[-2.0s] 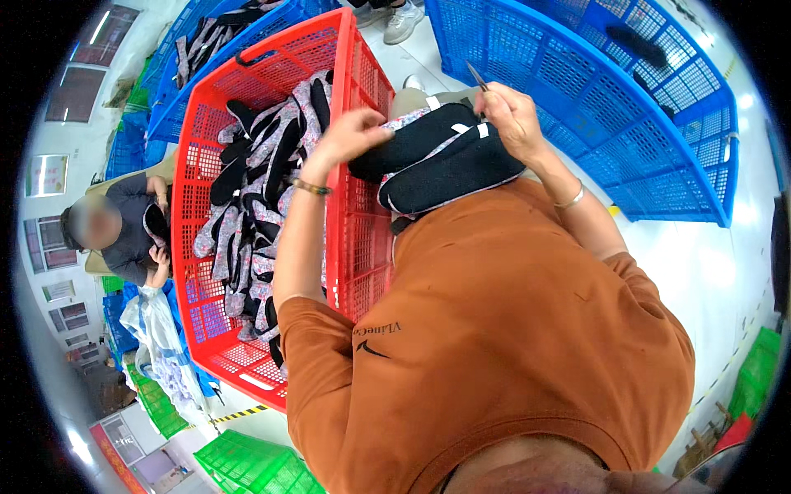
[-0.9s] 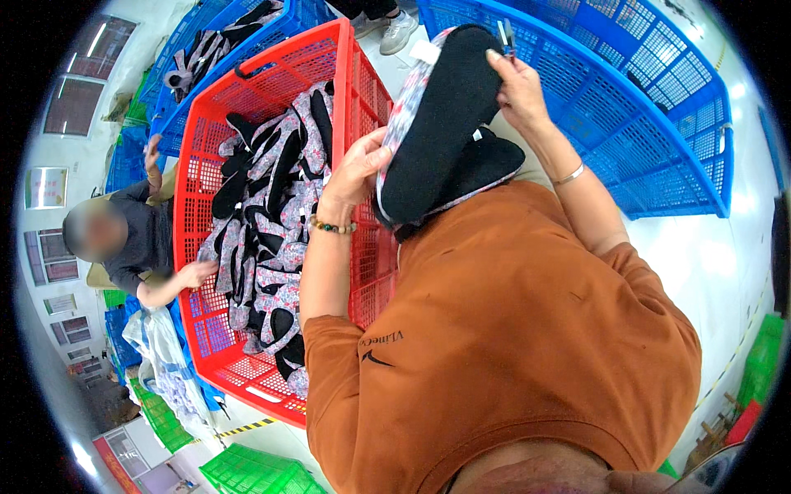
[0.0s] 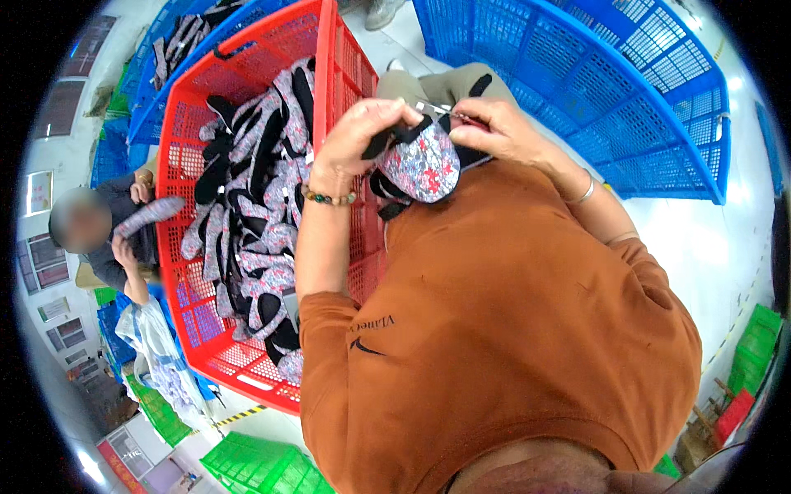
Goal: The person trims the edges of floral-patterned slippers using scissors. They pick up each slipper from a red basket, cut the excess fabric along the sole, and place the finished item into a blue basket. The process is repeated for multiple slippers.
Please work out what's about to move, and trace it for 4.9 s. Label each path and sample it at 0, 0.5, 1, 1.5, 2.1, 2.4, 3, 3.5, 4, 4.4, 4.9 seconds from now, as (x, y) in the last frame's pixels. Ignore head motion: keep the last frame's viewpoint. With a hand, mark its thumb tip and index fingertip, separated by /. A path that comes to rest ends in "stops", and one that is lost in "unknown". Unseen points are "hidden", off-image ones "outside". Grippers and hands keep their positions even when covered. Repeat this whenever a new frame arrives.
small red-handled scissors: (455, 115) (466, 139) (468, 147) (471, 147) (470, 149) (471, 149) (474, 166) (477, 131) (465, 120) (479, 80) (478, 61)
floral slipper with black sole: (418, 158) (422, 158) (422, 180) (429, 179) (431, 179) (430, 178) (430, 181) (429, 174) (429, 164) (429, 165) (441, 159)
left hand: (396, 108)/(415, 119) (404, 151)/(428, 130) (422, 161)/(444, 134) (428, 157)/(447, 131) (429, 155)/(445, 131) (427, 153)/(444, 129) (430, 157)/(446, 135) (423, 151)/(438, 129) (412, 143)/(419, 108) (414, 145)/(407, 112) (435, 156)/(431, 118)
right hand: (451, 137)/(460, 128) (477, 155)/(488, 129) (480, 160)/(492, 135) (481, 165)/(495, 141) (480, 163)/(491, 138) (479, 162)/(493, 141) (483, 179)/(498, 161) (483, 152)/(495, 133) (451, 146)/(457, 122) (464, 112)/(471, 110) (464, 84)/(465, 91)

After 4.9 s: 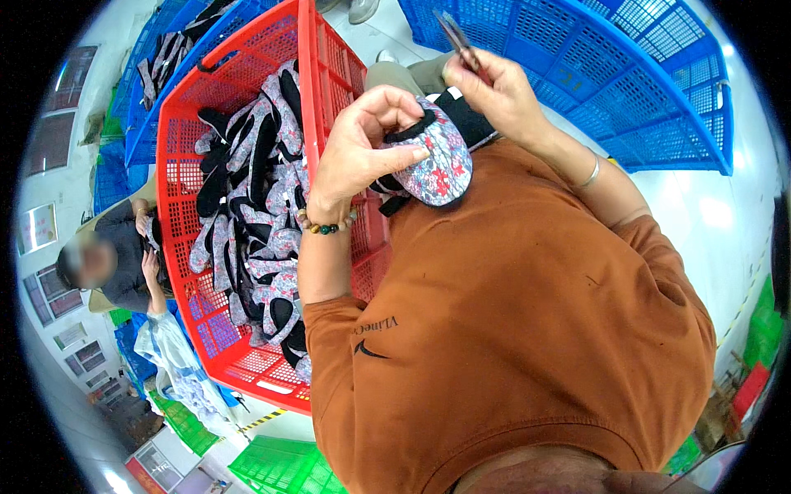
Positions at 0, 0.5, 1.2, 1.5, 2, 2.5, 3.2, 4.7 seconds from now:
small red-handled scissors: (461, 46) (481, 52) (445, 85) (449, 84) (440, 98) (441, 108) (419, 85) (443, 78)
floral slipper with black sole: (433, 153) (424, 116) (416, 149) (420, 171) (413, 182) (409, 182) (401, 184) (402, 182)
left hand: (426, 151)/(417, 111) (414, 113)/(397, 86) (407, 131)/(407, 101) (430, 142)/(432, 127) (414, 143)/(427, 135) (403, 135)/(406, 132) (400, 148)/(409, 136) (408, 147)/(414, 135)
right hand: (449, 72)/(451, 78) (463, 103)/(458, 63) (447, 118)/(441, 83) (453, 126)/(435, 97) (440, 145)/(432, 113) (441, 124)/(435, 99) (428, 125)/(416, 108) (441, 98)/(451, 100)

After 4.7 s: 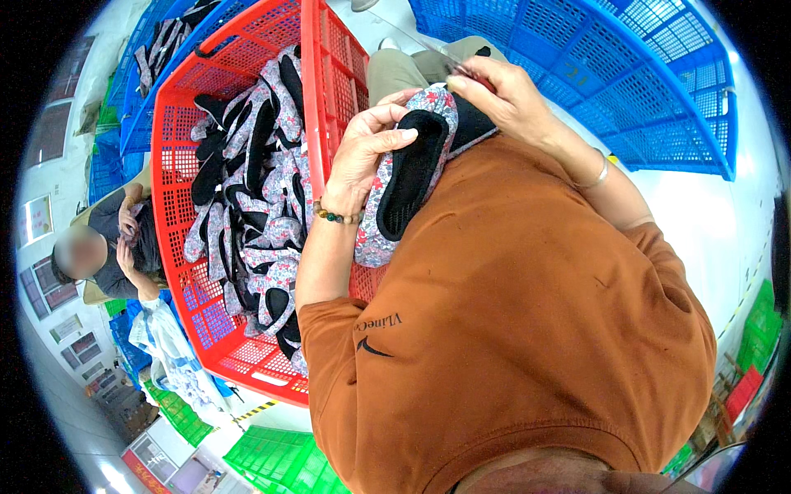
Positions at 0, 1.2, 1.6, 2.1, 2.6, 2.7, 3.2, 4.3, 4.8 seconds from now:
small red-handled scissors: (455, 67) (447, 113) (453, 94) (440, 95) (435, 102) (442, 73) hidden (427, 87) (416, 100)
floral slipper with black sole: (408, 173) (409, 174) (405, 175) (406, 175) (403, 178) (404, 175) (396, 174) (378, 159) (379, 159)
left hand: (416, 137)/(422, 124) (418, 134)/(425, 120) (415, 133)/(421, 121) (418, 138)/(418, 109) (417, 129)/(421, 113) (416, 128)/(420, 113) (400, 109)/(398, 99) (359, 104)/(370, 99) (361, 106)/(373, 97)
right hand: (452, 87)/(462, 90) (451, 126)/(477, 109) (445, 123)/(468, 105) (440, 130)/(440, 120) (440, 110)/(443, 100) (446, 94)/(452, 87) (413, 134)/(437, 96) (425, 108)/(440, 90) (416, 120)/(431, 99)

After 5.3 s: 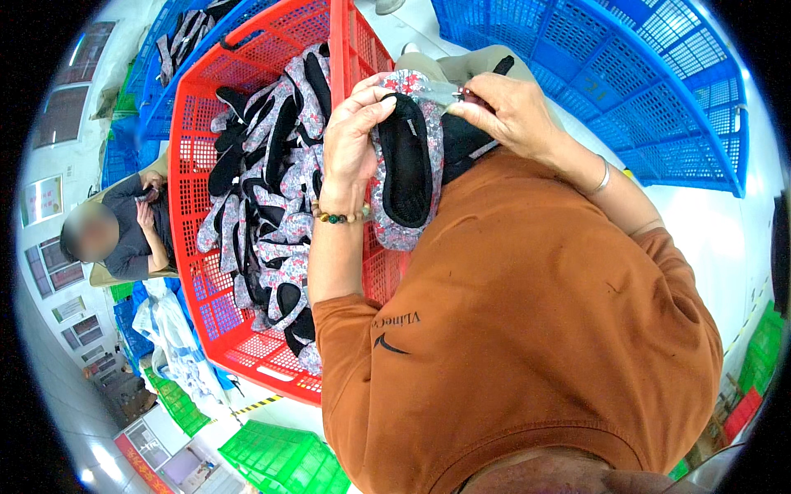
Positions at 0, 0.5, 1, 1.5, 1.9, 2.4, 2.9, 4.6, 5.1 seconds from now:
small red-handled scissors: (455, 95) (450, 102) (453, 79) (454, 77) (456, 75) (458, 72) (435, 69) (442, 90) (489, 16)
floral slipper with black sole: (407, 161) (405, 159) (407, 157) (368, 125) (360, 113) (379, 106) (397, 138) (337, 165) (339, 166)
left hand: (390, 106)/(401, 96) (386, 102)/(398, 89) (388, 104)/(399, 96) (268, 107)/(279, 88) (254, 108)/(258, 96) (374, 155)/(366, 117) (392, 179)/(379, 151) (284, 185)/(304, 143) (285, 181)/(303, 144)
right hand: (455, 113)/(473, 100) (451, 117)/(468, 100) (452, 93)/(468, 86) (416, 144)/(397, 121) (428, 131)/(418, 114) (437, 101)/(437, 101) (437, 117)/(433, 97) (425, 123)/(445, 98) (474, 47)/(458, 70)

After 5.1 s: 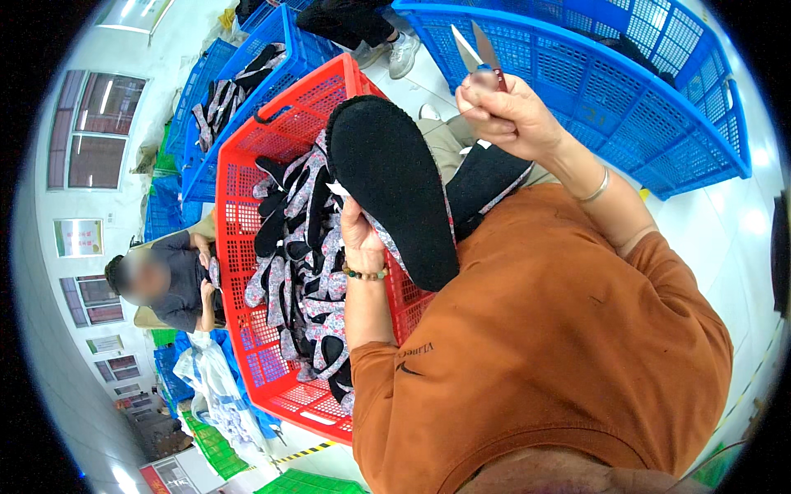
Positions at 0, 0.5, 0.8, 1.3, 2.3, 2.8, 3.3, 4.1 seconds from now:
small red-handled scissors: (483, 64) (442, 139) (431, 140) (432, 126) (427, 159) (483, 106) (484, 97) (535, 139)
floral slipper with black sole: (392, 189) (389, 191) (389, 193) (394, 189) (388, 172) (376, 152) hidden hidden
left hand: (349, 200)/(362, 172) (342, 202)/(364, 171) (344, 197)/(367, 167) (344, 187)/(366, 161) (339, 162)/(345, 147) (347, 157)/(358, 146) (399, 142)/(401, 138) (478, 210)/(456, 186)
right hand: (477, 88)/(470, 106) (443, 157)/(451, 145) (432, 151)/(444, 147) (440, 141)/(446, 150) (425, 194)/(424, 162) (476, 118)/(474, 132) (472, 126)/(476, 119) (519, 152)/(538, 152)

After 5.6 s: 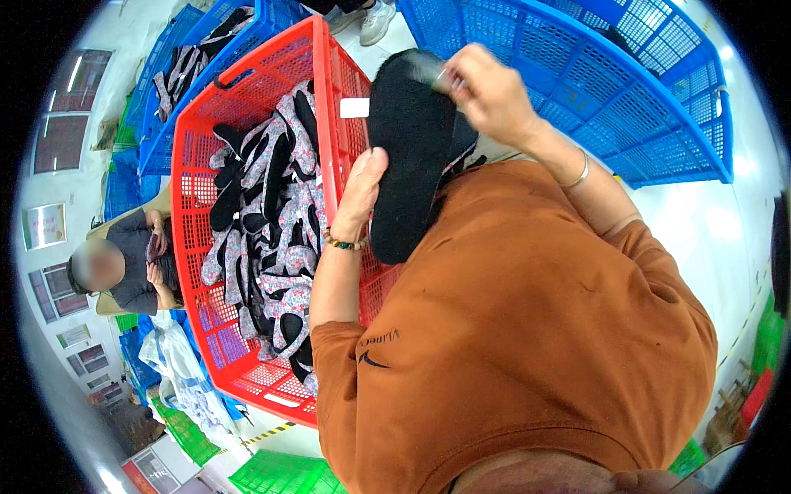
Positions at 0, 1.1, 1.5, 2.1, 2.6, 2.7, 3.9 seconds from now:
small red-handled scissors: (442, 78) (446, 107) (441, 109) (430, 129) (435, 137) (437, 144) (440, 133)
floral slipper with black sole: (408, 154) (384, 162) (387, 162) (383, 159) (393, 157) (400, 160) (348, 134)
left hand: (378, 148)/(408, 143) (343, 147)/(380, 128) (346, 148)/(383, 130) (346, 140)/(378, 121) (375, 139)/(376, 129) (379, 141)/(381, 132) (342, 137)/(349, 130)
right hand: (448, 86)/(452, 77) (442, 124)/(455, 99) (439, 129)/(451, 106) (437, 144)/(448, 129) (434, 180)/(418, 128) (439, 192)/(414, 129) (432, 149)/(446, 133)

